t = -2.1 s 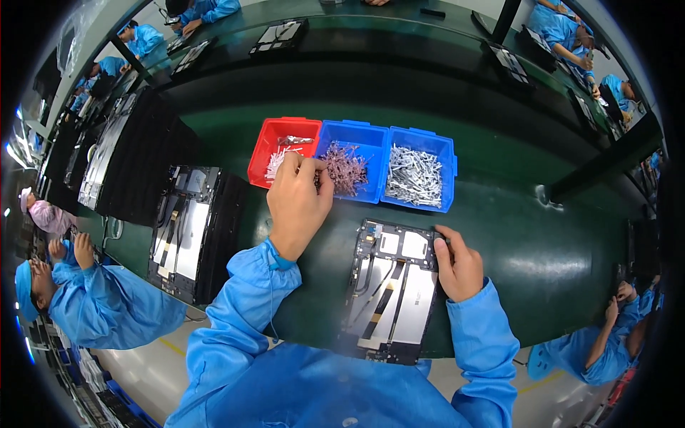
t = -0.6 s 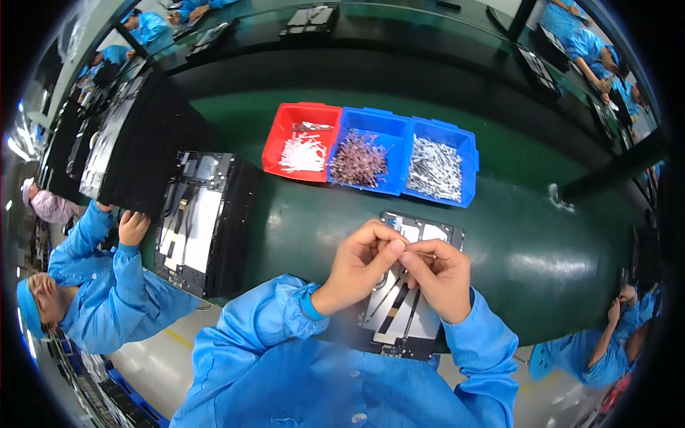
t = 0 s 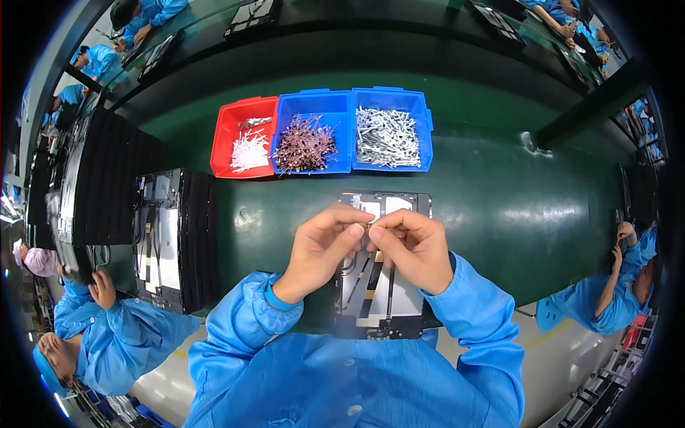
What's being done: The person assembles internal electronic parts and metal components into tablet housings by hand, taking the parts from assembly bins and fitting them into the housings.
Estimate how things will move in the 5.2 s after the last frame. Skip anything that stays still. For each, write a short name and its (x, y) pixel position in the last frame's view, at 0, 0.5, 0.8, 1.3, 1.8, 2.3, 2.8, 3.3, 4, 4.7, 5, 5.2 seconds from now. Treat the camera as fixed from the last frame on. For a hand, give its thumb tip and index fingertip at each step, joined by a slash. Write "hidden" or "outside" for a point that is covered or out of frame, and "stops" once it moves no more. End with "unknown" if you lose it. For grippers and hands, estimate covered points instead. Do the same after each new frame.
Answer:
small thin flex cable: (369, 226) (371, 233) (373, 230) (369, 229) (372, 232) (371, 230) (371, 232) (365, 235) (369, 240) (367, 237) (367, 237) (371, 233)
left hand: (359, 229)/(370, 218) (359, 233)/(364, 227) (363, 235)/(367, 227) (363, 236)/(366, 224) (367, 238)/(369, 226) (365, 237)/(368, 223) (365, 240)/(371, 226) (358, 239)/(357, 230) (358, 241)/(359, 235) (358, 240)/(354, 233) (358, 239)/(355, 233) (358, 240)/(358, 224)

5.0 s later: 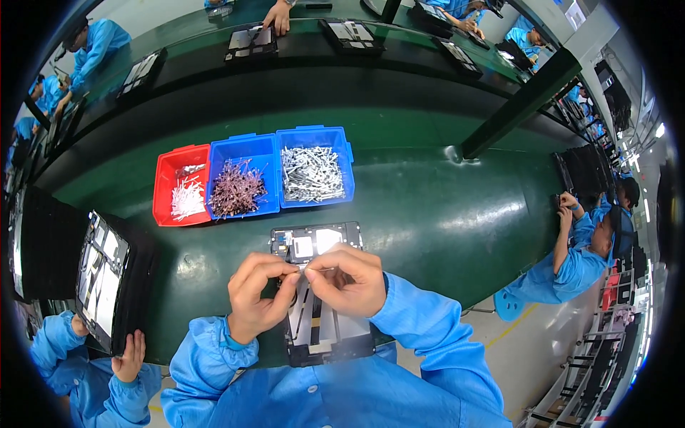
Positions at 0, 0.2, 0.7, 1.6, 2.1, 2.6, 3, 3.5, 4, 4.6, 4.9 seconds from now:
small thin flex cable: (303, 270) (306, 265) (341, 233) (297, 264) (285, 271) (284, 271) stops
left hand: (295, 273)/(291, 268) (296, 274)/(293, 259) (262, 266)/(252, 261) (279, 274)/(275, 275) (277, 273)/(274, 274) (276, 273)/(273, 273) (276, 274)/(271, 274) (275, 275)/(270, 275) (271, 274)/(268, 272) stops
right hand: (311, 274)/(313, 269) (313, 271)/(314, 266) (339, 236)/(344, 235) (308, 262)/(307, 260) (296, 274)/(294, 269) (296, 275)/(293, 269) (295, 277)/(290, 270) (294, 279)/(289, 271) (294, 278)/(294, 275) (293, 275)/(298, 271) (294, 277)/(300, 274)

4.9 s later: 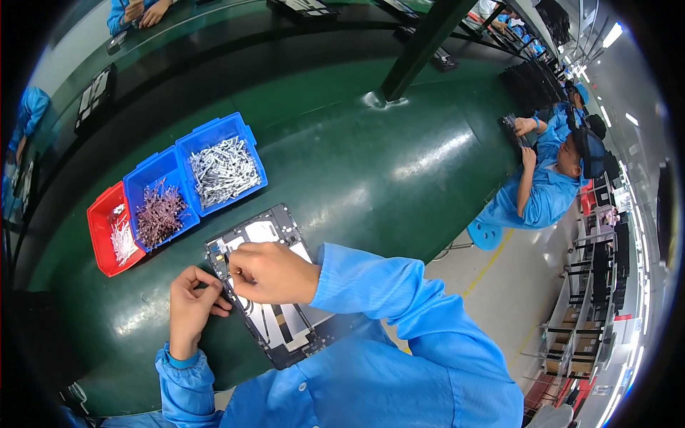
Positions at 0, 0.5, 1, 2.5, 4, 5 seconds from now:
left hand: (218, 282)/(213, 284) (218, 282)/(214, 284) (219, 282)/(214, 284) (226, 281)/(224, 282) (228, 280)/(223, 279) (210, 267)/(213, 268)
right hand: (240, 282)/(245, 277) (239, 283)/(244, 278) (238, 282)/(244, 275) (248, 272)/(246, 267) (248, 272)/(250, 268) (290, 190)/(300, 207)

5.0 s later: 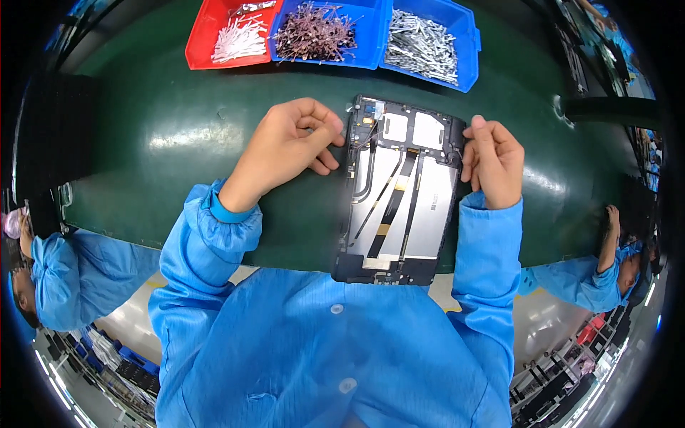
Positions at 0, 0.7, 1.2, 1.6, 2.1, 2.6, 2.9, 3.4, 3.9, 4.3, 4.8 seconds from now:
small silver metal strip: hidden hidden hidden hidden hidden hidden hidden (431, 58) (403, 114) (369, 129) (354, 145)
left hand: (339, 125)/(337, 128) (336, 128)/(337, 129) (341, 122)/(337, 127) (339, 124)/(335, 128) (328, 126)/(327, 127) (330, 126)/(329, 127) (334, 126)/(331, 130) (335, 131)/(336, 132) (353, 133)/(356, 127) (351, 135)/(356, 127) (340, 134)/(347, 140)
right hand: (477, 116)/(468, 137) (468, 128)/(467, 150) (467, 129)/(464, 148) (466, 129)/(463, 148) (460, 131)/(458, 149) (460, 134)/(459, 151) (478, 87)/(484, 89) (440, 60)/(439, 60) (408, 123)/(402, 89) (375, 150)/(372, 121) (376, 160)/(374, 143)

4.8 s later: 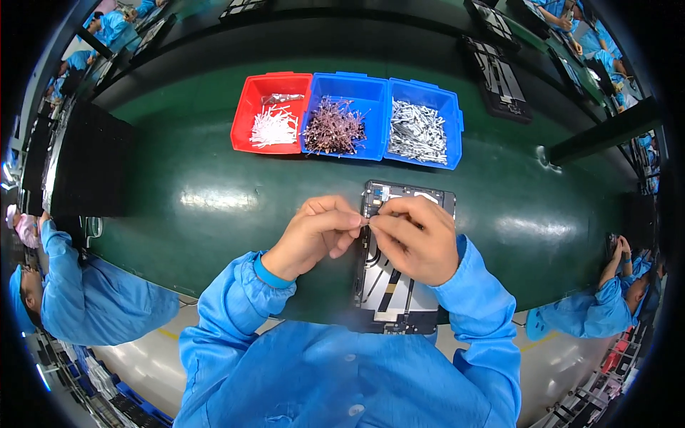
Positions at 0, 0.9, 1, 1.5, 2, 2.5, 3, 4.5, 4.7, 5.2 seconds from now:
open black tablet housing: (402, 260) (396, 267) (390, 274) (310, 243) (308, 226) (305, 217) (313, 222) (287, 235) (191, 213) (191, 200)
small silver metal strip: (365, 221) (423, 243) (415, 244) (459, 273) (341, 318) (339, 312) (341, 313) (309, 287) hidden hidden
left hand: (354, 213)/(359, 218) (362, 260)/(361, 240) (367, 263)/(366, 253) (333, 282)/(329, 281) (323, 262)/(315, 237) (326, 267)/(318, 252) (323, 262)/(313, 232) (301, 265)/(299, 259) (187, 255)/(168, 234) (162, 196)/(170, 194)
right hand: (382, 232)/(379, 220) (424, 241)/(427, 239) (415, 244)/(418, 241) (466, 273)/(466, 270) (350, 320)/(356, 317) (347, 313)/(352, 309) (348, 315)/(355, 313) (338, 359)/(343, 300) (513, 128)/(502, 113) (433, 66)/(432, 69)

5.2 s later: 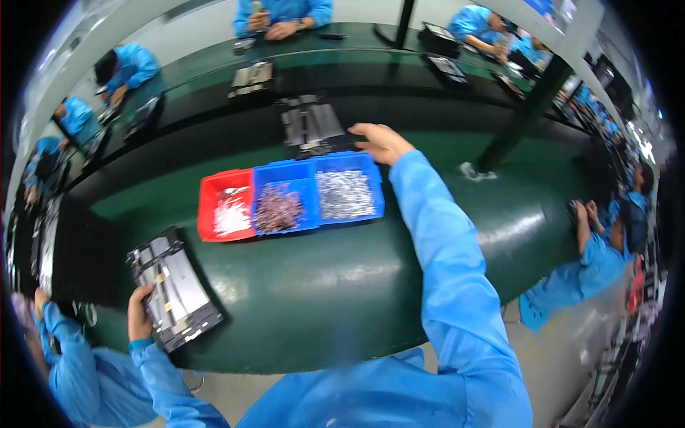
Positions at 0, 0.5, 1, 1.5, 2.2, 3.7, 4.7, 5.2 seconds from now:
open black tablet housing: (173, 289) (173, 274) (172, 266) (163, 265) stops
open black tablet housing: (311, 125) (329, 121) (398, 161) (368, 305) (368, 309) (353, 313) stops
small thin flex cable: hidden hidden hidden hidden (243, 222) (330, 315) (316, 297) (320, 300)
left hand: (148, 287)/(154, 285) (151, 269)/(138, 262) (194, 289)/(181, 270) (251, 252)/(243, 240) (239, 225)/(238, 223) (329, 316)/(328, 315) (312, 302)/(308, 298) (315, 307)/(314, 300)
right hand: (349, 130)/(351, 132) (348, 120)/(352, 124) (463, 217)/(445, 197) (420, 349)/(412, 335) (371, 251)/(378, 236) (359, 263)/(366, 253) (328, 304)/(320, 292) (330, 306)/(330, 299)

